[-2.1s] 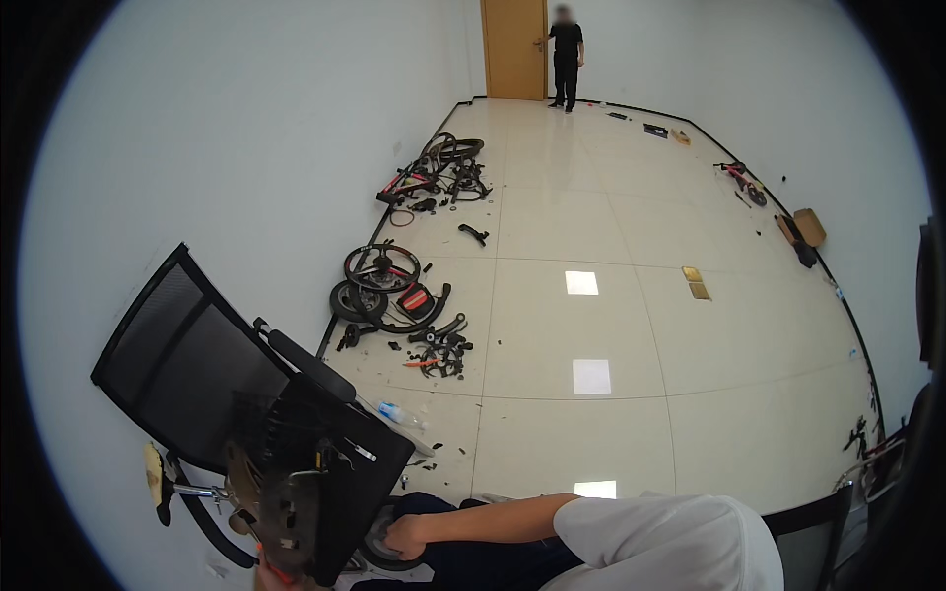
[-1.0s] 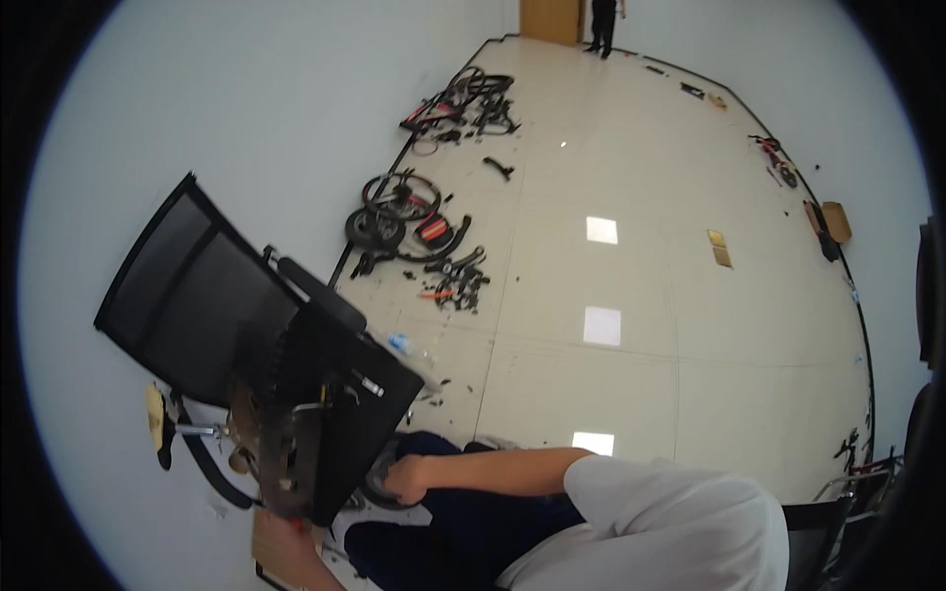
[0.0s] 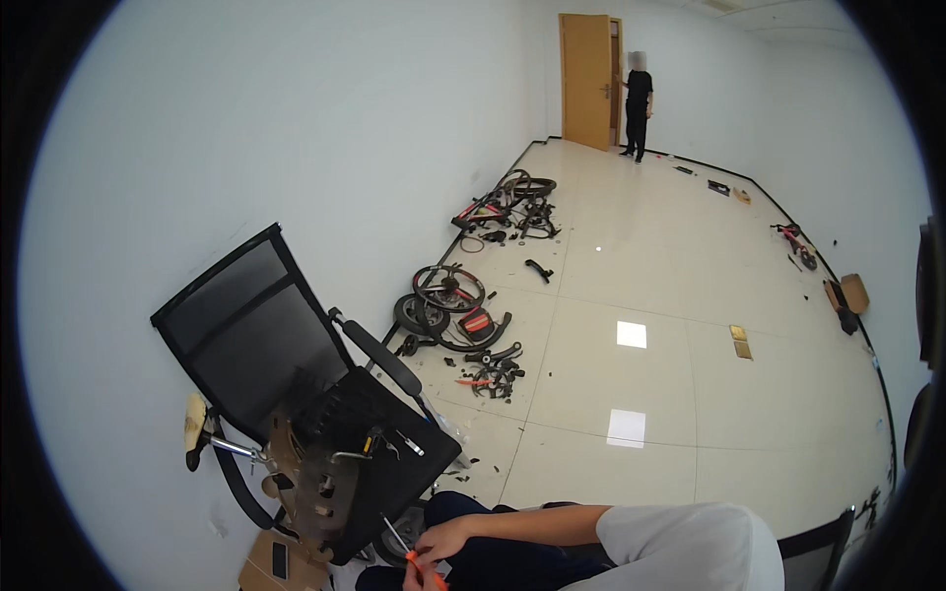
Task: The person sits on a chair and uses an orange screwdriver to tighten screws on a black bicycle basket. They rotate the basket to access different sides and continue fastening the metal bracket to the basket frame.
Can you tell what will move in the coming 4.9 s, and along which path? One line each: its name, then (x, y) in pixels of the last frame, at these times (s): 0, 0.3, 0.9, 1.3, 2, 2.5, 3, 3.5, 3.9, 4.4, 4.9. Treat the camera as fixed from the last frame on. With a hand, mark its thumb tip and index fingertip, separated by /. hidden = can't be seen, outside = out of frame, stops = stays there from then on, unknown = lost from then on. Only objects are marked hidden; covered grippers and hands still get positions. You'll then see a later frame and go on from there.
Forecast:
orange screwdriver: (415, 560) (450, 559) (472, 514) (474, 504) (430, 563) (429, 557) (425, 555) (410, 562) (404, 559) (408, 547) (408, 547)
left hand: (419, 557)/(420, 550) (457, 569)/(448, 556) (405, 560)/(403, 560) (396, 554)/(389, 555) (385, 566)/(387, 565) (372, 572)/(374, 568) (373, 572)/(374, 569) (361, 571)/(366, 573) (358, 572)/(364, 574) (369, 576)/(367, 570) (376, 578)/(375, 573)
right hand: (420, 566)/(432, 564) (444, 564)/(442, 567) (467, 516)/(469, 524) (474, 503)/(470, 516) (435, 565)/(436, 564) (436, 557)/(434, 558) (433, 553)/(431, 555) (436, 562)/(431, 556) (424, 534)/(441, 554) (423, 519)/(433, 532) (429, 530)/(432, 521)

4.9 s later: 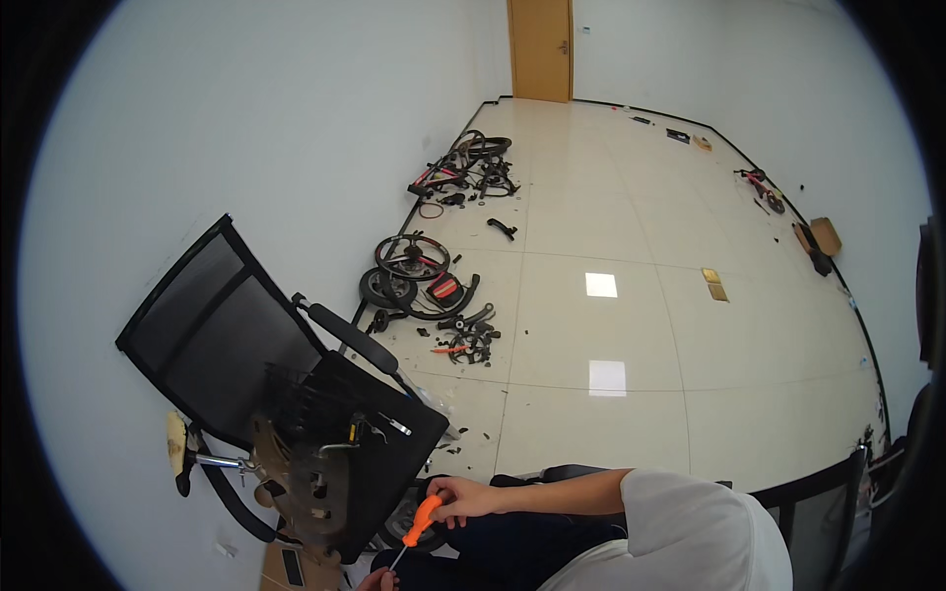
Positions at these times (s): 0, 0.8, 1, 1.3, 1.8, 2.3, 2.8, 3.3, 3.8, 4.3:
orange screwdriver: (414, 535) (418, 560) (416, 552) (402, 548) (411, 548) (414, 532) (408, 538) (429, 558) (427, 554) (427, 480)
left hand: (389, 573)/(387, 567) (388, 576)/(387, 570) (376, 572)/(375, 566) (363, 570)/(363, 564) (378, 577)/(381, 572) (382, 568)/(389, 565) (380, 573)/(381, 569) (366, 568)/(374, 559) (368, 571)/(369, 565) (357, 585)/(364, 580)
right hand: (432, 515)/(432, 504) (457, 550)/(446, 537) (456, 547)/(444, 534) (430, 532)/(425, 526) (423, 505)/(427, 513) (437, 480)/(442, 500) (435, 505)/(432, 506) (487, 550)/(476, 542) (460, 548)/(450, 544) (447, 480)/(442, 489)

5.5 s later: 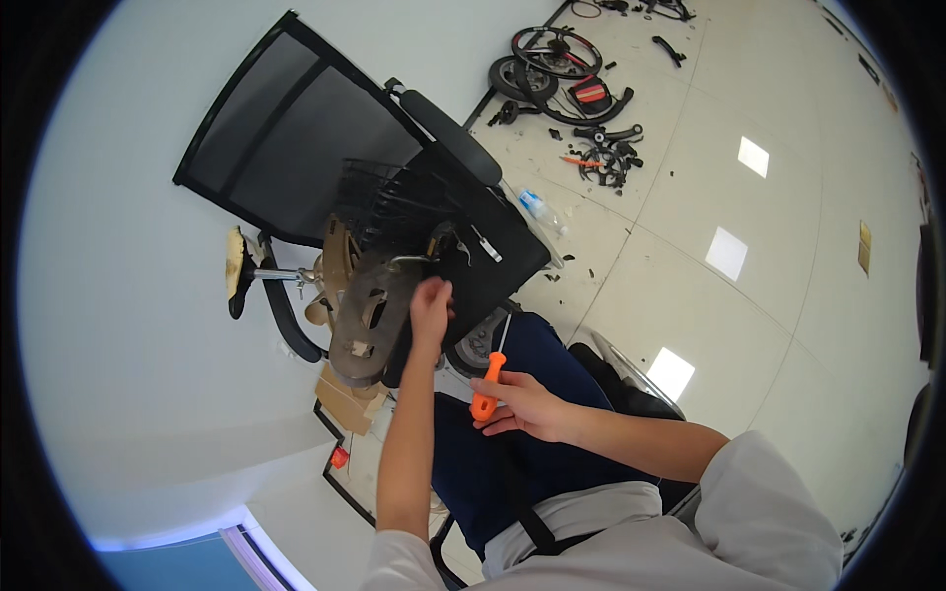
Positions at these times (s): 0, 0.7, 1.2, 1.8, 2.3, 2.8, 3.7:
orange screwdriver: (495, 363) (497, 343) (497, 339) (495, 334) (521, 315) (503, 364) (697, 561)
black bicycle basket with metal bracket: (389, 210) (398, 205) (400, 210) (392, 199) (376, 268) (441, 487) outside
left hand: (447, 285)/(444, 281) (443, 255)/(431, 250) (372, 202)/(362, 239) (358, 209)/(362, 219) (319, 294)/(322, 294) (349, 517)/(356, 487) outside/(314, 554)
right hand: (476, 380)/(478, 392) (476, 359)/(481, 374) (479, 355)/(483, 370) (477, 356)/(480, 367) (515, 339)/(510, 338) (517, 346)/(494, 394) (666, 575)/(642, 528)

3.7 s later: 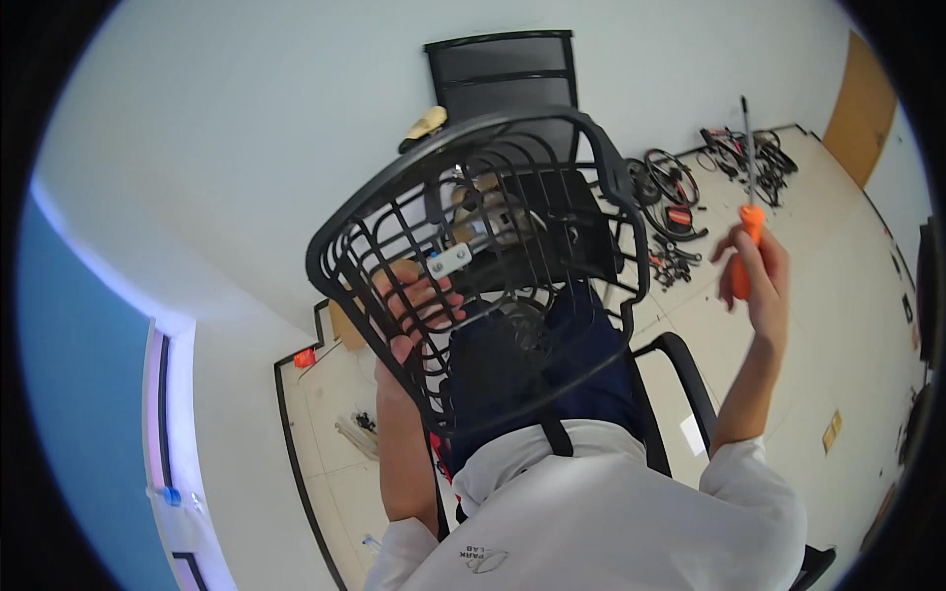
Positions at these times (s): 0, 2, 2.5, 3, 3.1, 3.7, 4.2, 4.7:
orange screwdriver: (751, 219) (572, 277) (567, 274) (574, 271) (575, 270) (557, 273) (546, 275) (542, 278)
black bicycle basket with metal bracket: (485, 281) (488, 264) (493, 254) (499, 250) (501, 257) (488, 265) (481, 250) (481, 264)
left hand: (405, 338)/(411, 275) (455, 359)/(416, 261) (440, 341)/(416, 254) (448, 345)/(419, 253) (455, 347)/(422, 257) (458, 344)/(430, 273) (433, 348)/(398, 255) (460, 357)/(407, 262)
right hand: (743, 233)/(724, 238) (600, 307)/(598, 284) (600, 301)/(594, 275) (607, 299)/(602, 272) (609, 297)/(604, 271) (580, 297)/(588, 271) (600, 311)/(595, 275) (586, 308)/(573, 286)

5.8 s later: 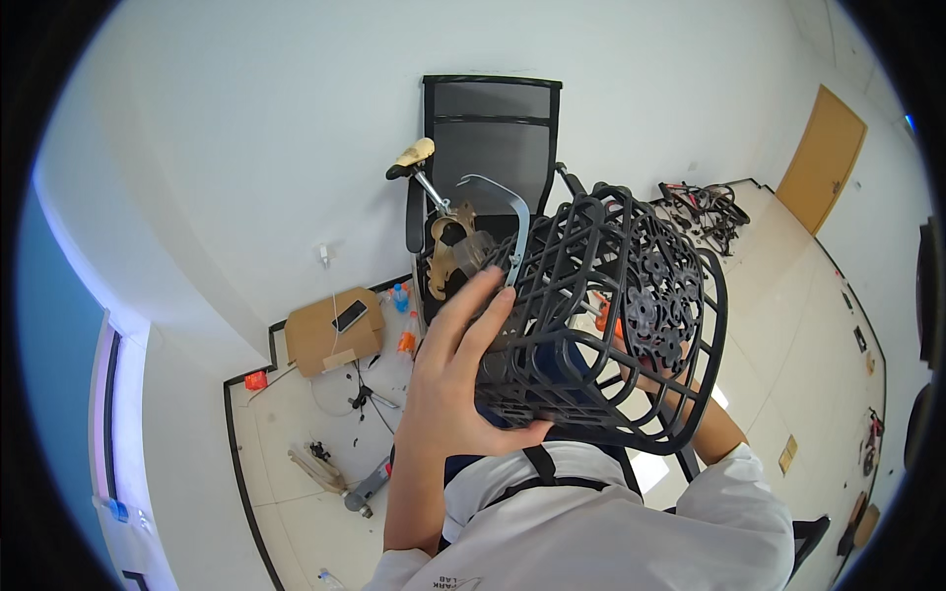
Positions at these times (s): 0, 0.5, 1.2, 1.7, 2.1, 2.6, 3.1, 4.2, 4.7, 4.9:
orange screwdriver: (603, 319) (623, 345) (608, 342) (620, 351) (611, 346) (576, 350) (581, 350) (588, 338) (588, 355) (590, 364)
black bicycle basket with metal bracket: (600, 318) (629, 353) (610, 347) (620, 359) (604, 340) (539, 306) (543, 305) (555, 308) (589, 317) (600, 326)
left hand: (545, 405)/(515, 291) (560, 434)/(550, 325) (553, 437)/(524, 321) (558, 442)/(535, 331) (545, 424)/(511, 306) (474, 405)/(431, 305) (478, 406)/(434, 306) (520, 385)/(474, 288) (538, 401)/(506, 292) (545, 413)/(524, 303)
right hand: (620, 330)/(621, 306) (640, 342)/(642, 313) (626, 336)/(631, 305) (624, 356)/(632, 325) (617, 369)/(629, 347) (591, 373)/(601, 346) (599, 375)/(605, 345) (611, 368)/(611, 341) (609, 365)/(598, 362) (628, 354)/(609, 345)

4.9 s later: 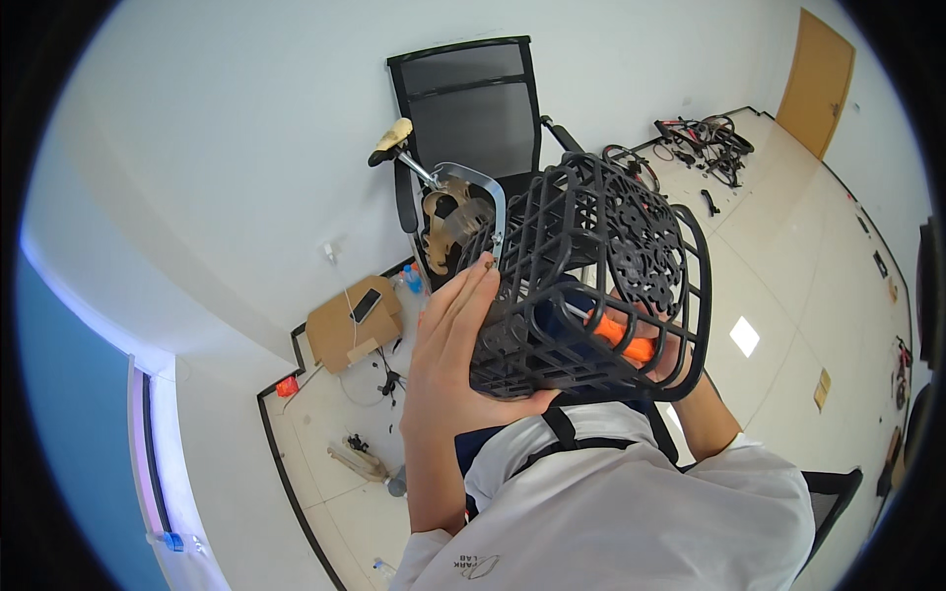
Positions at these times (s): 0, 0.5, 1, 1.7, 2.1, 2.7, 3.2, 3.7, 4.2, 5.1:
orange screwdriver: (594, 319) (596, 299) (575, 339) (559, 354) (555, 339) (558, 339) (558, 340) (546, 342) (539, 352) (561, 332)
black bicycle basket with metal bracket: (585, 281) (560, 292) (543, 325) (532, 342) (533, 343) (538, 343) (534, 343) (520, 334) (494, 332) (529, 324)
left hand: (544, 380)/(495, 270) (529, 322)/(483, 263) (514, 336)/(510, 327) (493, 365)/(493, 360) (496, 367)/(496, 361) (493, 368)/(493, 362) (491, 365)/(489, 358) (515, 380)/(484, 335) (479, 374)/(459, 345) (494, 388)/(481, 361)
right hand: (631, 304)/(612, 296) (647, 290)/(640, 295) (601, 318)/(593, 327) (583, 332)/(585, 338) (582, 316)/(580, 317) (591, 324)/(592, 331) (589, 324)/(589, 335) (571, 341)/(572, 348) (564, 354)/(561, 355) (560, 353)/(549, 348)

